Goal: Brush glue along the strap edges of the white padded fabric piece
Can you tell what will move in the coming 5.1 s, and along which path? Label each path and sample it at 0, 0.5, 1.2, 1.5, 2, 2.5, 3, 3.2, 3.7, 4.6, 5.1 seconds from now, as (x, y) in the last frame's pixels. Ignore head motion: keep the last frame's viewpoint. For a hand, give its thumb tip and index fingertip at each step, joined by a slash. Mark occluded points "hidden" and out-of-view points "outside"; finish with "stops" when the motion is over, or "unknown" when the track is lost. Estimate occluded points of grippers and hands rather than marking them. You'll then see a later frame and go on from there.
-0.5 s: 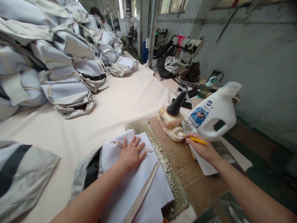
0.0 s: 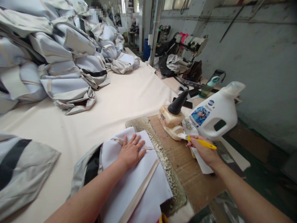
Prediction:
yellow-handled glue brush: (197, 141) (201, 145) (149, 128) (154, 135) (161, 138) (164, 148) (165, 148) (164, 148) (168, 162) (176, 182) (191, 199)

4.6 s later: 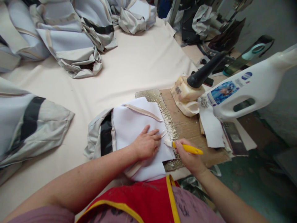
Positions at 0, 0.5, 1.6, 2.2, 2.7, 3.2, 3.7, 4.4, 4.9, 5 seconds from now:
white padded fabric piece with straps and grey lining: (132, 139) (132, 139) (132, 139) (132, 139) (132, 137) (115, 112) (122, 133) (119, 130) stops
yellow-handled glue brush: (184, 147) (196, 161) (177, 113) (162, 92) (199, 100) (221, 108) (174, 99) (149, 95) (150, 96) (152, 100)
left hand: (159, 148)/(161, 147) (159, 149)/(160, 147) (158, 147)/(159, 145) (150, 127)/(153, 121) (127, 102)/(127, 98) (138, 138)/(149, 130) (144, 113)/(142, 107) stops
right hand: (178, 144)/(179, 152) (186, 156)/(186, 163) (169, 111)/(170, 117) (158, 89)/(159, 95) (193, 94)/(189, 101) (215, 99)/(207, 105) (169, 94)/(167, 102) (145, 93)/(148, 98) (145, 95)/(149, 101) (148, 100)/(152, 105)

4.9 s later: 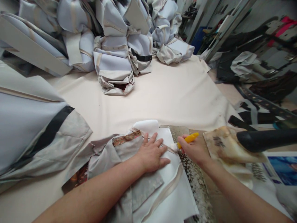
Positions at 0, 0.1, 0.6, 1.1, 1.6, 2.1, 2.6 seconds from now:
yellow-handled glue brush: (185, 141) (188, 149) (187, 147) (193, 158) (205, 177) (212, 198) (222, 204)
right hand: (179, 139)/(183, 147) (182, 146)/(187, 155) (182, 140)/(185, 150) (189, 153)/(192, 163) (195, 169)/(199, 181) (200, 187)/(202, 199) (212, 194)/(209, 206)

